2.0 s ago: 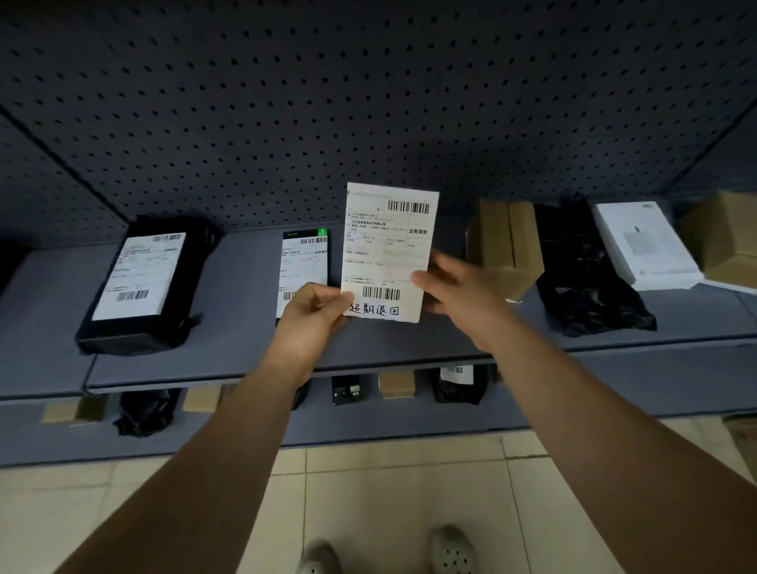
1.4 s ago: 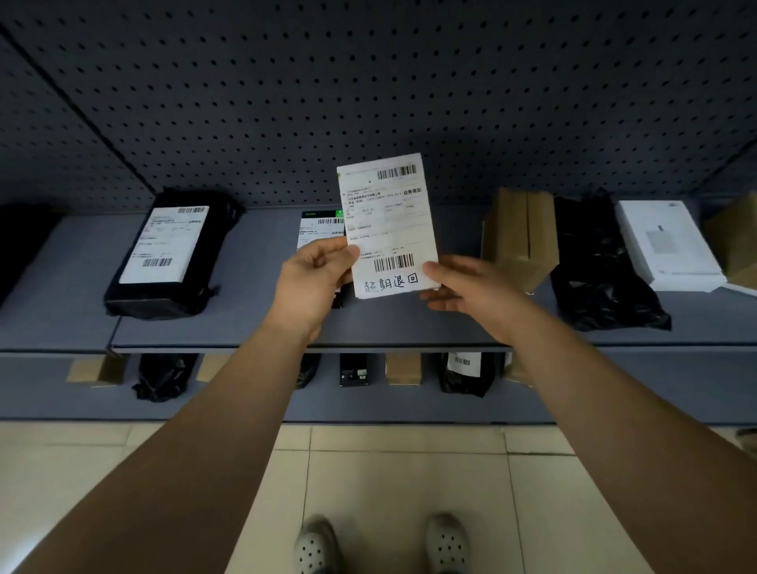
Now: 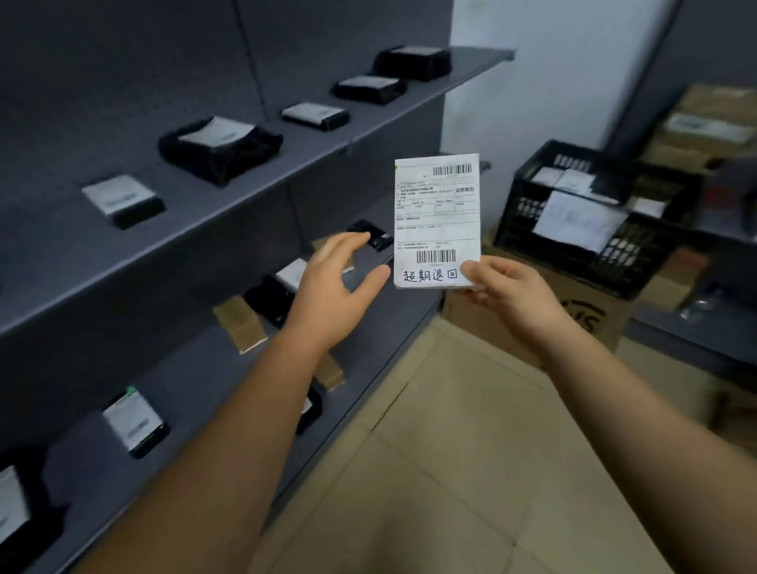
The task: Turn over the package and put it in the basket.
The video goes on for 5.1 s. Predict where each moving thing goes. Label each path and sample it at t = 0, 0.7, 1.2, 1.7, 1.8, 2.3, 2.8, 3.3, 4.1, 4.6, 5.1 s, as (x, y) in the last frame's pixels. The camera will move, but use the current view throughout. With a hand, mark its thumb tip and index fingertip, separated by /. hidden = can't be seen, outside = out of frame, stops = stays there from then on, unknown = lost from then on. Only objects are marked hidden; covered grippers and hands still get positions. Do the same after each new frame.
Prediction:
flat white box with shipping label: (436, 221) (625, 156) (621, 153) (618, 141) (618, 144) (606, 186) (597, 203) (607, 169) hidden hidden hidden
left hand: (381, 268)/(370, 238) (548, 173)/(549, 150) (580, 149)/(575, 136) (582, 142)/(583, 132) (586, 144)/(585, 135) (584, 171)/(580, 168) (578, 178)/(573, 177) (588, 157)/(586, 151) (465, 152)/(443, 143) (325, 301)/(291, 297) (257, 343)/(236, 338)
right hand: (464, 269)/(453, 274) (633, 198)/(619, 207) (629, 179)/(620, 183) (624, 156)/(616, 165) (624, 157)/(617, 169) (612, 194)/(607, 200) (607, 207)/(610, 217) (621, 165)/(627, 165) (489, 139)/(472, 135) (354, 265)/(333, 259) (288, 315)/(280, 311)

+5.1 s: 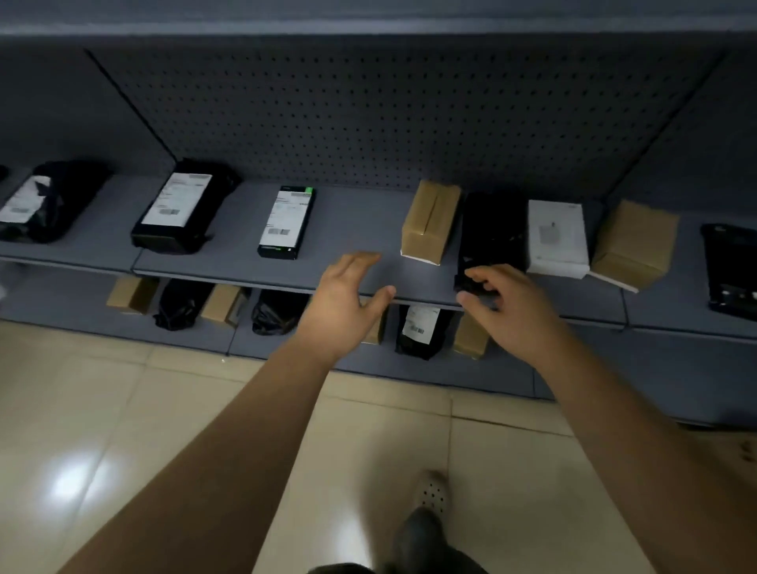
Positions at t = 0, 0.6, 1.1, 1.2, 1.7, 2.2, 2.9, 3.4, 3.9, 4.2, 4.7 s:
brown cardboard box with label: (431, 221) (426, 216) (407, 224) (408, 225) (410, 218) (408, 207) (391, 214) stops
black plastic-wrapped parcel: (492, 237) (492, 237) (492, 237) (492, 237) (492, 237) (492, 237) (492, 237) (492, 237) (484, 230) (491, 229) (476, 239)
left hand: (388, 287)/(379, 255) (407, 242)/(402, 220) (390, 251)/(385, 214) (388, 253)/(380, 228) (387, 231)/(390, 215) (384, 237)/(384, 222) (373, 218)/(366, 204) (473, 259)/(467, 237) (470, 237)/(464, 225) (467, 233)/(473, 231) (458, 248)/(453, 235)
right hand: (459, 292)/(462, 271) (426, 234)/(432, 215) (422, 226)/(436, 227) (417, 231)/(435, 218) (427, 214)/(420, 225) (417, 239)/(426, 215) (406, 221)/(417, 210) (507, 265)/(515, 252) (497, 249)/(494, 246) (497, 221)/(491, 235) (504, 249)/(507, 245)

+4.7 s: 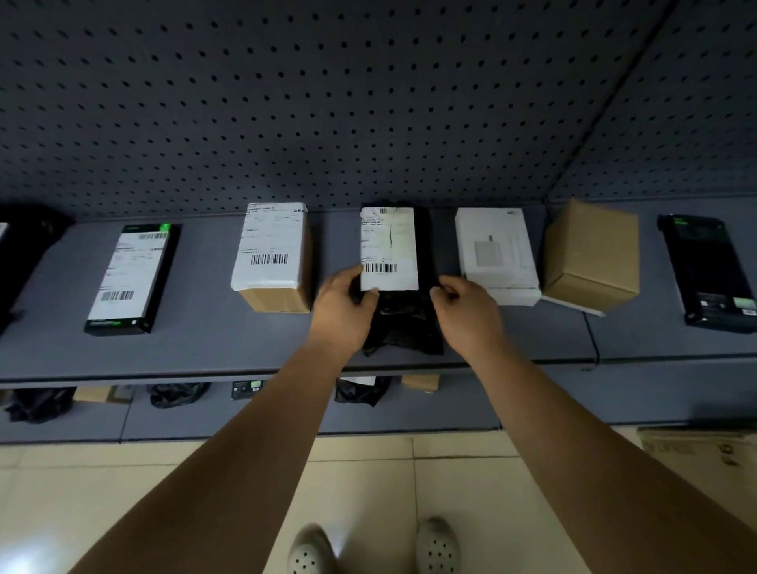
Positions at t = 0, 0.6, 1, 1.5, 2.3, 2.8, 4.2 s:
black plastic-wrapped parcel: (397, 272) (402, 225) (399, 236) (394, 269) (392, 263) stops
flat white product box with label: (497, 254) (497, 254) (497, 254) (497, 254) (498, 250) (509, 243) (518, 267)
left hand: (375, 290)/(367, 270) (378, 291)/(369, 262) (370, 294)/(363, 262) (372, 276)/(356, 253) (491, 291)/(474, 265) (511, 287)/(508, 240) (502, 240)/(487, 193)
right hand: (434, 286)/(438, 275) (427, 279)/(447, 259) (420, 288)/(437, 271) (439, 295)/(451, 271) (535, 285)/(532, 265) (542, 270)/(527, 291) (575, 266)/(560, 237)

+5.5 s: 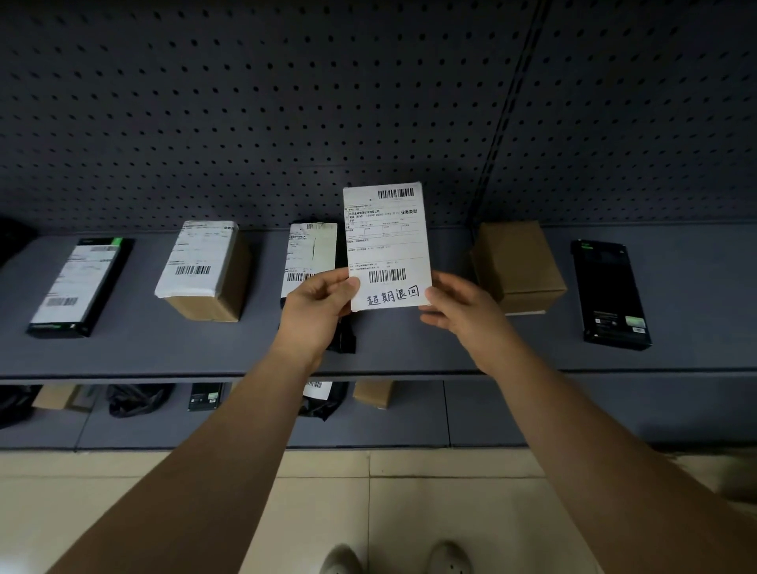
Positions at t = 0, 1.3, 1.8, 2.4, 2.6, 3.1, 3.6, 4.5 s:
flat white product box with label: (387, 246) hidden hidden hidden hidden hidden outside hidden

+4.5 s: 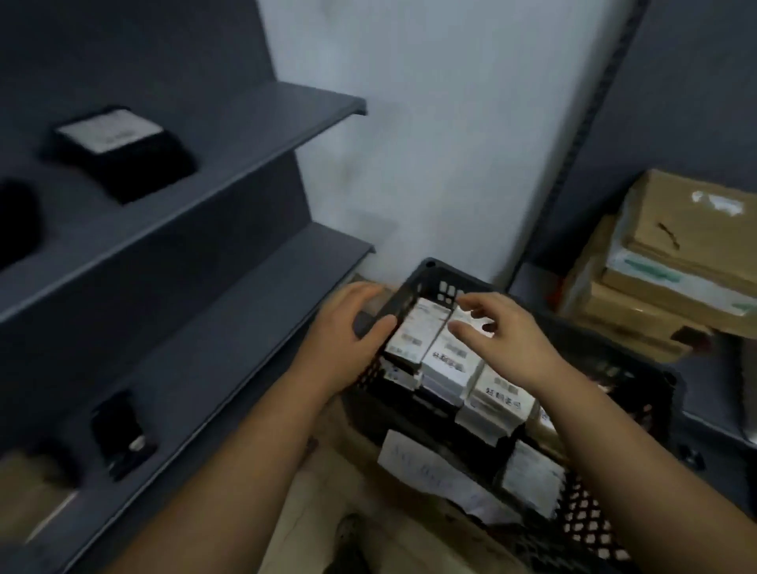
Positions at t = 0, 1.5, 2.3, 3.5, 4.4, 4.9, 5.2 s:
squat brown cardboard box: (28, 497) (16, 489) (9, 502) outside outside outside outside
left hand: (393, 316)/(384, 290) outside (6, 536)/outside outside outside (102, 479)/(83, 467) (127, 468)/(110, 461)
right hand: (450, 323)/(452, 303) (20, 510)/(30, 484) (48, 495)/(39, 488) (14, 530)/(6, 500) (1, 516)/(14, 492) (133, 444)/(135, 423) (142, 444)/(140, 428)

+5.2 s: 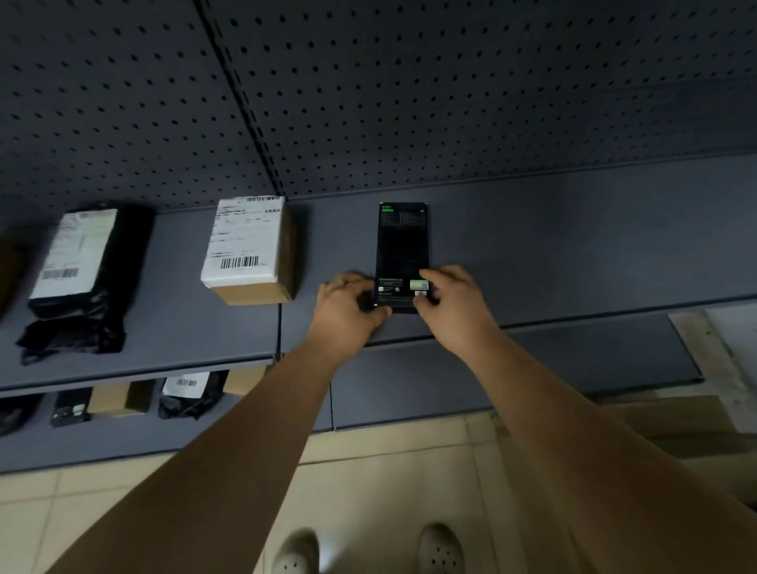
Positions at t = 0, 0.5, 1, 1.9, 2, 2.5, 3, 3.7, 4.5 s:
slim black and green box: (402, 256) (428, 239) (413, 251) (404, 216) (403, 215) (410, 243) (389, 257) hidden hidden
left hand: (386, 308)/(372, 282) (416, 298)/(410, 261) (401, 295)/(396, 270) (383, 298)/(381, 254) (384, 296)/(380, 252) (388, 289)/(390, 267) (286, 334)/(277, 263) unknown
right hand: (419, 296)/(422, 271) (434, 251)/(429, 284) (448, 276)/(442, 273) (426, 283)/(435, 253) (427, 279)/(433, 249) (435, 283)/(430, 258) (421, 313)/(432, 240) unknown

